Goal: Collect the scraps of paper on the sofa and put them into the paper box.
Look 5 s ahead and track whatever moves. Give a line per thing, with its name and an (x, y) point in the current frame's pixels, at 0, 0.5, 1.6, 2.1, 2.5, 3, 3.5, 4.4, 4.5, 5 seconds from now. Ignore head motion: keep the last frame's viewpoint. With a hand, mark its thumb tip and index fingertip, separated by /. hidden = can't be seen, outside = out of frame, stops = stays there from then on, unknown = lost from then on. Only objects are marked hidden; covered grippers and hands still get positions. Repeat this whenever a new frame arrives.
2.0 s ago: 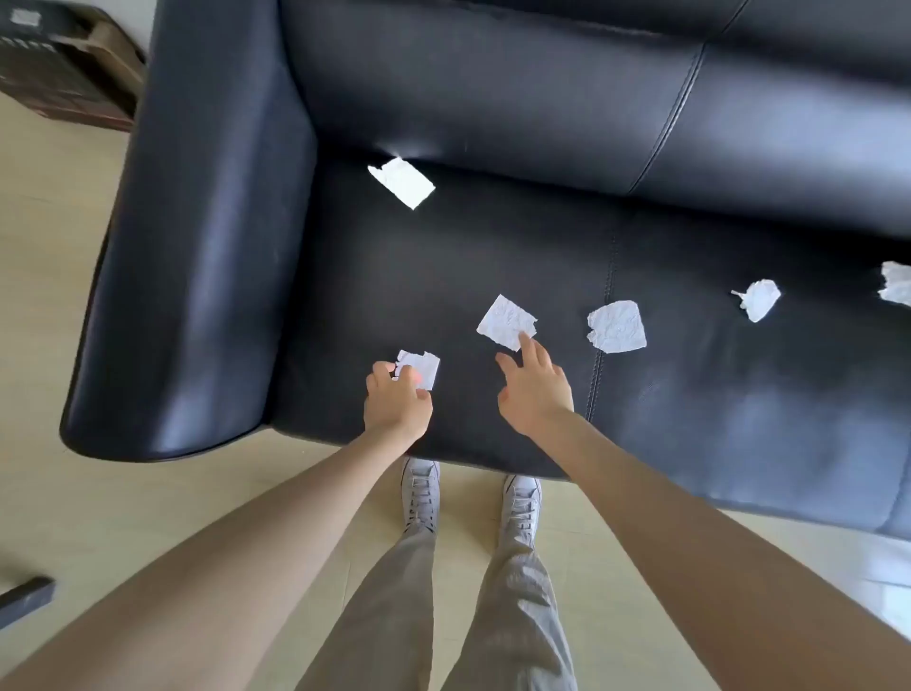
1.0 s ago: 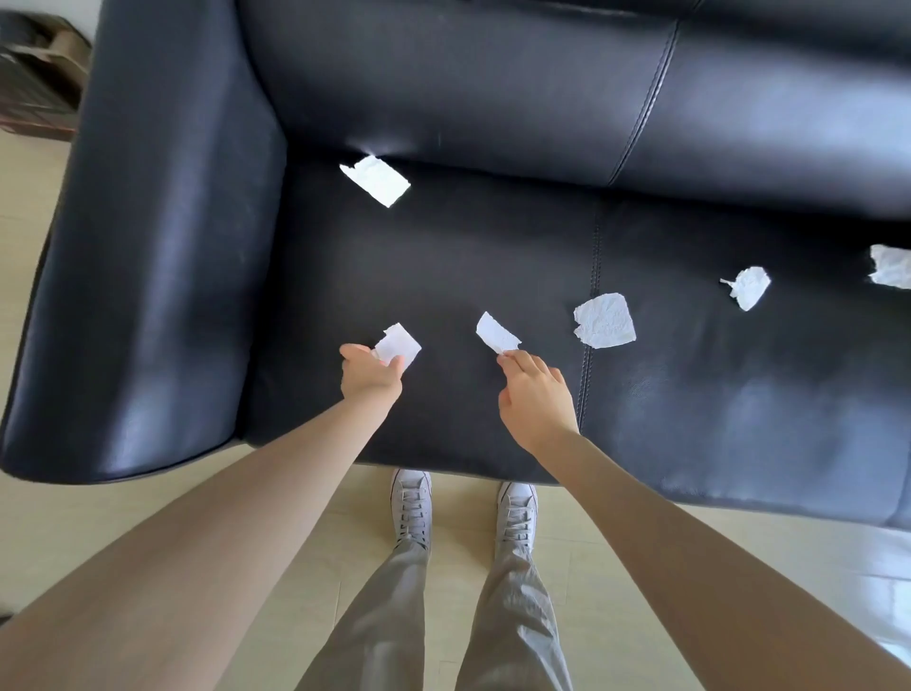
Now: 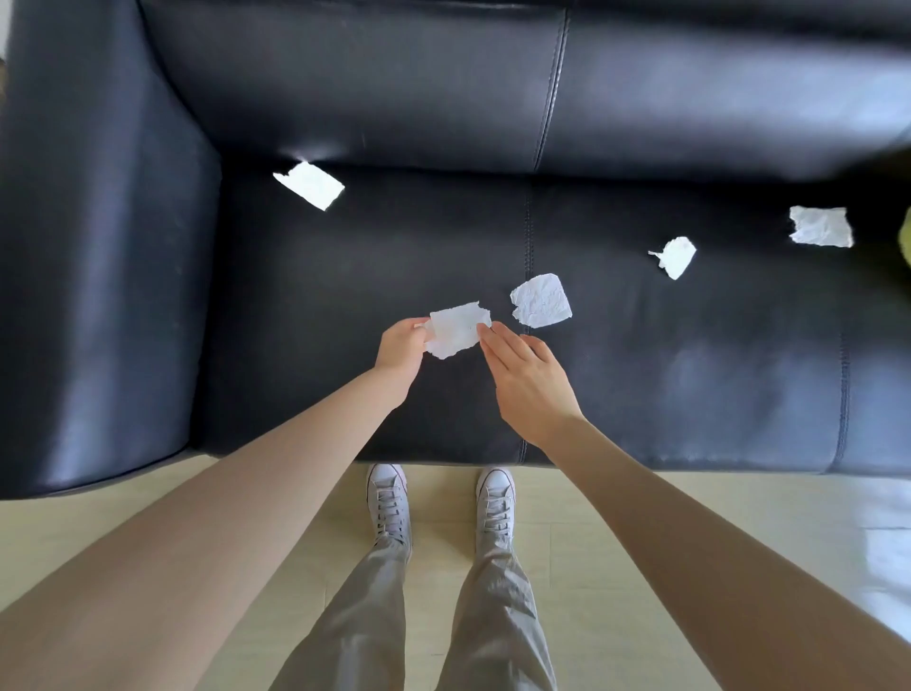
white paper scrap: (441, 336) (452, 338) (373, 335) (323, 327) (265, 299) (269, 325) (277, 318) (390, 343) (408, 349) (484, 337)
white paper scrap: (541, 301) (541, 301) (393, 330) hidden hidden hidden hidden hidden hidden hidden
white paper scrap: (310, 185) (310, 185) (310, 185) (310, 185) (310, 185) (310, 185) (307, 201) (408, 337) (425, 338) hidden
left hand: (422, 337)/(433, 325) (440, 338)/(441, 328) (358, 306)/(375, 319) (317, 342)/(314, 326) (247, 306)/(252, 291) (245, 334)/(255, 318) (254, 326)/(263, 309) (401, 341)/(395, 327) (417, 348)/(406, 330) (480, 336)/(471, 328)
right hand: (512, 400)/(491, 355) (539, 375)/(518, 353) (420, 371)/(387, 346) (418, 344)/(393, 333) (317, 260)/(304, 227) (327, 250)/(318, 226) (321, 242)/(322, 229) (435, 380)/(410, 371) (449, 381)/(439, 370) (588, 345)/(590, 318)

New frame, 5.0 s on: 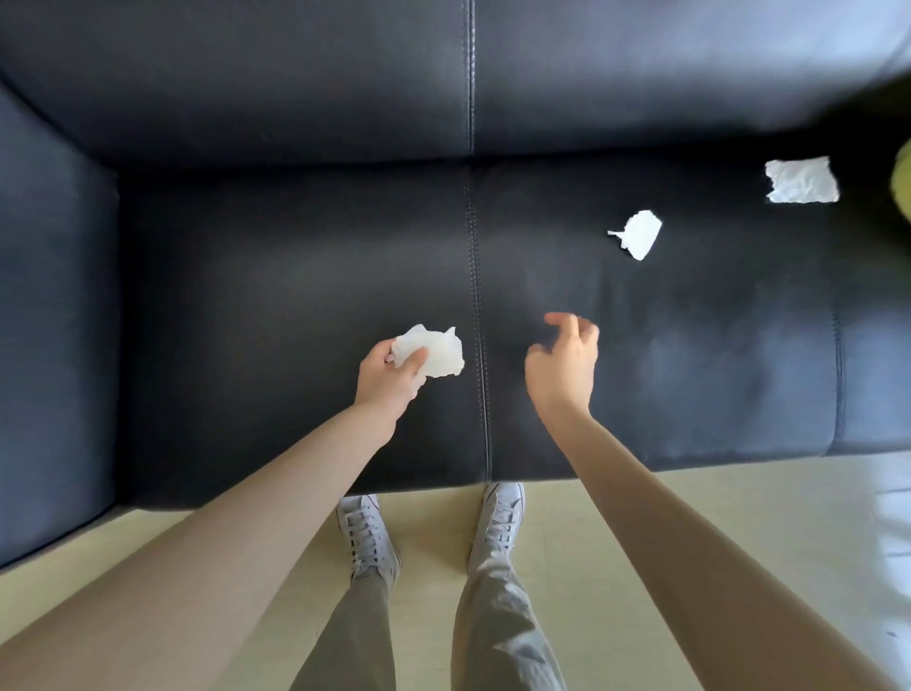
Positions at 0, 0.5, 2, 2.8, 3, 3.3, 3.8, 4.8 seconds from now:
white paper scrap: (428, 352) (480, 331) (574, 273) (741, 235) (764, 225) (786, 229) (829, 245) (910, 278)
white paper scrap: (801, 181) (801, 181) (801, 181) (795, 185) (817, 175) (784, 203) hidden hidden
left hand: (422, 351)/(414, 343) (475, 332)/(464, 321) (581, 270)/(570, 260) (736, 225)/(719, 218) (756, 218)/(742, 214) (775, 184)/(777, 208) (828, 249)/(812, 234) outside/(905, 261)
right hand: (546, 349)/(546, 317) (627, 283)/(633, 245) (670, 274)/(668, 241) (818, 216)/(808, 192) (860, 208)/(844, 174) (852, 254)/(835, 212) outside outside

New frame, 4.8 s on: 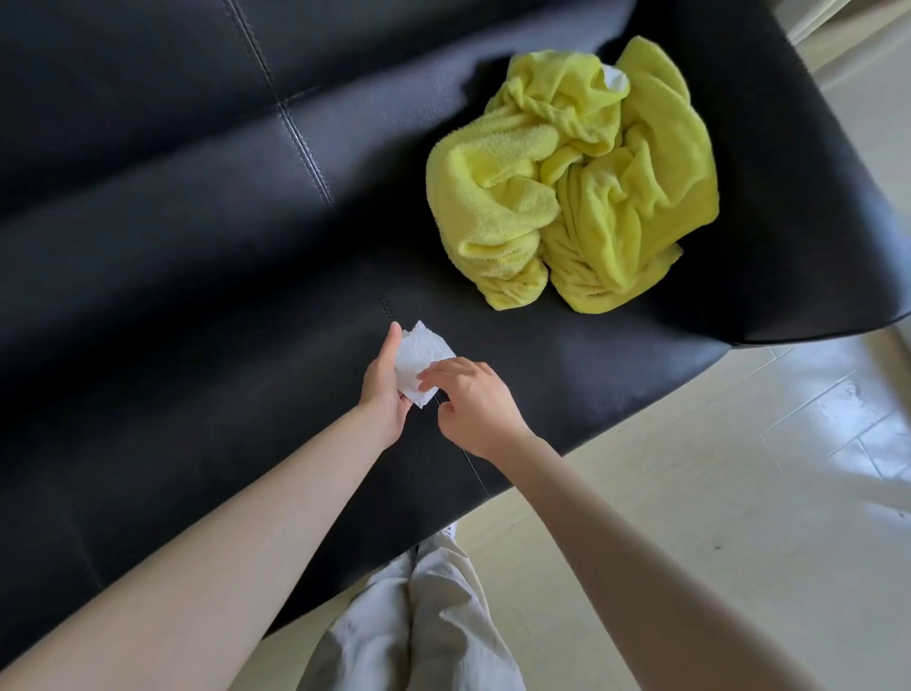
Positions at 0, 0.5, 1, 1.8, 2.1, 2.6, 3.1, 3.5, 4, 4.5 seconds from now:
white paper scrap: (421, 363) (409, 321) (494, 243) (573, 215) (588, 243) (665, 311) (771, 357) (831, 376) (831, 331) (813, 299)
white paper scrap: (615, 78) (615, 78) (615, 78) (615, 78) (613, 210) hidden hidden hidden hidden hidden
left hand: (403, 327)/(424, 342) (395, 331)/(398, 313) (481, 240)/(479, 225) (554, 215)/(552, 202) (577, 213)/(563, 225) (670, 313)/(645, 294) (771, 353)/(749, 339) (830, 384)/(796, 379) (827, 337)/(801, 331) (810, 308)/(777, 309)
right hand: (456, 403)/(422, 391) (510, 350)/(473, 337) (575, 255)/(544, 249) (642, 150)/(626, 100) (658, 272)/(617, 240) (709, 345)/(689, 332) (801, 343)/(773, 352) (846, 386)/(849, 384) (842, 341)/(838, 340) (827, 308)/(820, 313)

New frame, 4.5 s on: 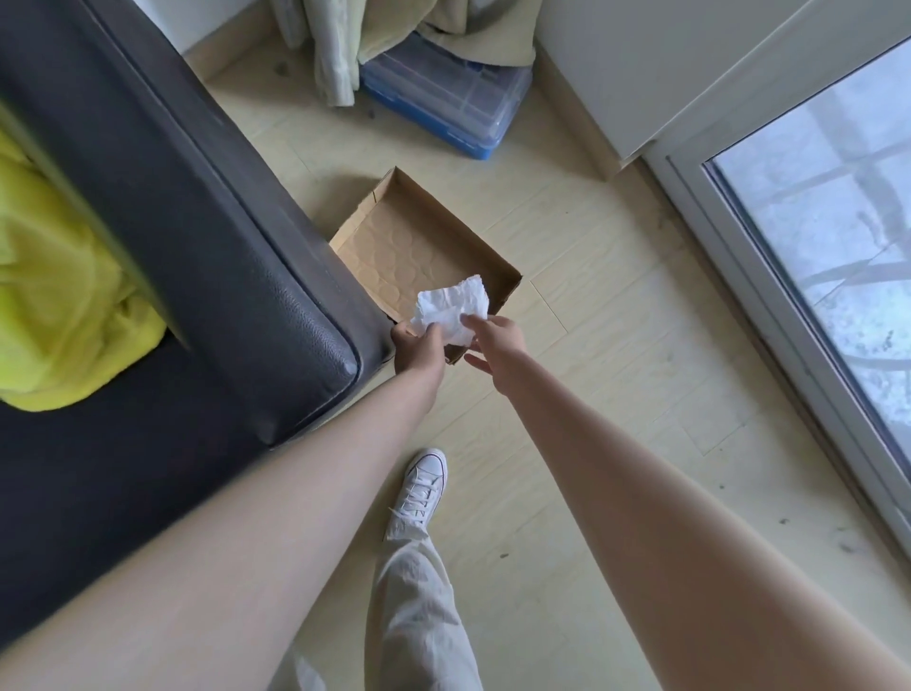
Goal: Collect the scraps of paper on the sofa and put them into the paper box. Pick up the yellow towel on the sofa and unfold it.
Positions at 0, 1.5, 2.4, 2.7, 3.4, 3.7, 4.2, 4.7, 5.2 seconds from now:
yellow towel: (60, 296) (60, 296) (60, 296) outside outside outside hidden hidden hidden
left hand: (436, 327)/(419, 326) (243, 494)/(255, 493) outside outside outside outside unknown
right hand: (464, 322)/(464, 327) (291, 482)/(281, 485) outside outside outside outside unknown

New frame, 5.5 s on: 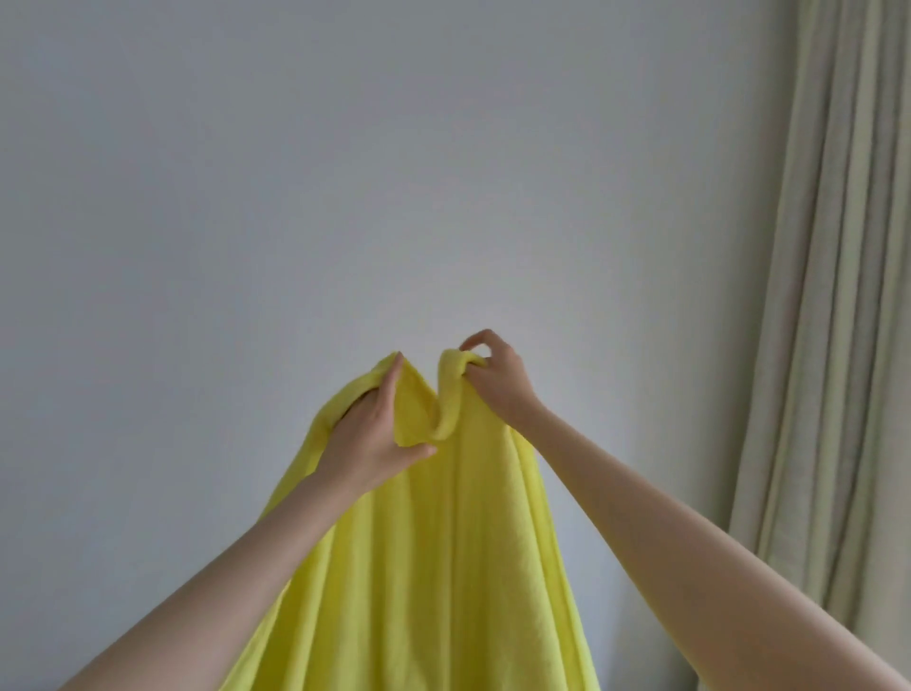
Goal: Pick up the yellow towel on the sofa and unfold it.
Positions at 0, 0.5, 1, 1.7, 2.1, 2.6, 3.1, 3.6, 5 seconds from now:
yellow towel: (424, 541) (379, 525) (295, 525) (335, 545) (361, 575) (366, 620) (414, 601) (349, 673) (436, 664)
left hand: (434, 447)/(396, 351) (361, 404)/(387, 392) (306, 354)/(322, 356) (226, 471)/(237, 365) (208, 459)/(220, 436) (361, 455)/(349, 446) (289, 567)/(286, 587) (386, 499)/(371, 506) (422, 652)/(404, 634)
right hand: (469, 368)/(462, 353) (445, 439)/(440, 437) (468, 529)/(454, 530) (488, 402)/(477, 397) (506, 409)/(502, 407) (362, 488)/(367, 481) (462, 441)/(446, 438) (375, 543)/(377, 520) (435, 463)/(420, 466)

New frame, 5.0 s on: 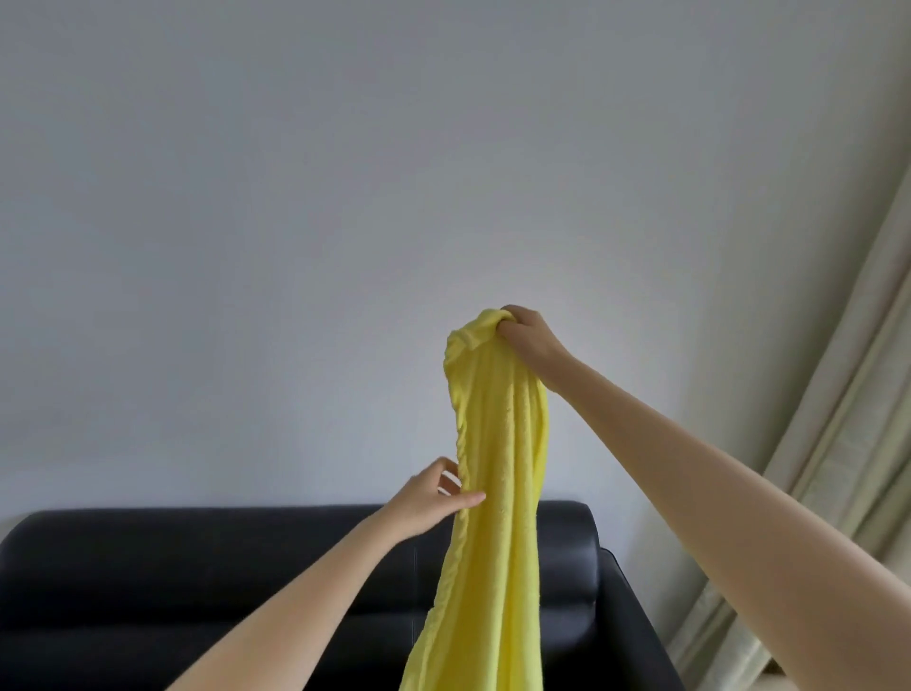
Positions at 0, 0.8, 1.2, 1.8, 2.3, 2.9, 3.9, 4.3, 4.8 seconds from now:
yellow towel: (492, 506) (438, 551) (434, 539) (501, 487) (501, 536) (490, 571) (485, 601) (480, 613) (466, 621)
left hand: (484, 492)/(467, 479) (437, 396)/(432, 412) (448, 432)/(435, 424) (417, 562)/(423, 544) (424, 472)/(405, 488) (447, 452)/(449, 439) (485, 449)/(478, 439) (489, 449)/(472, 446) (436, 425)/(450, 442)
right hand: (504, 332)/(488, 334) (492, 412)/(471, 399) (455, 382)/(459, 387) (575, 268)/(569, 267) (626, 319)/(621, 320) (501, 418)/(494, 411) (481, 434)/(481, 446) (501, 431)/(485, 445) (471, 470)/(476, 463)

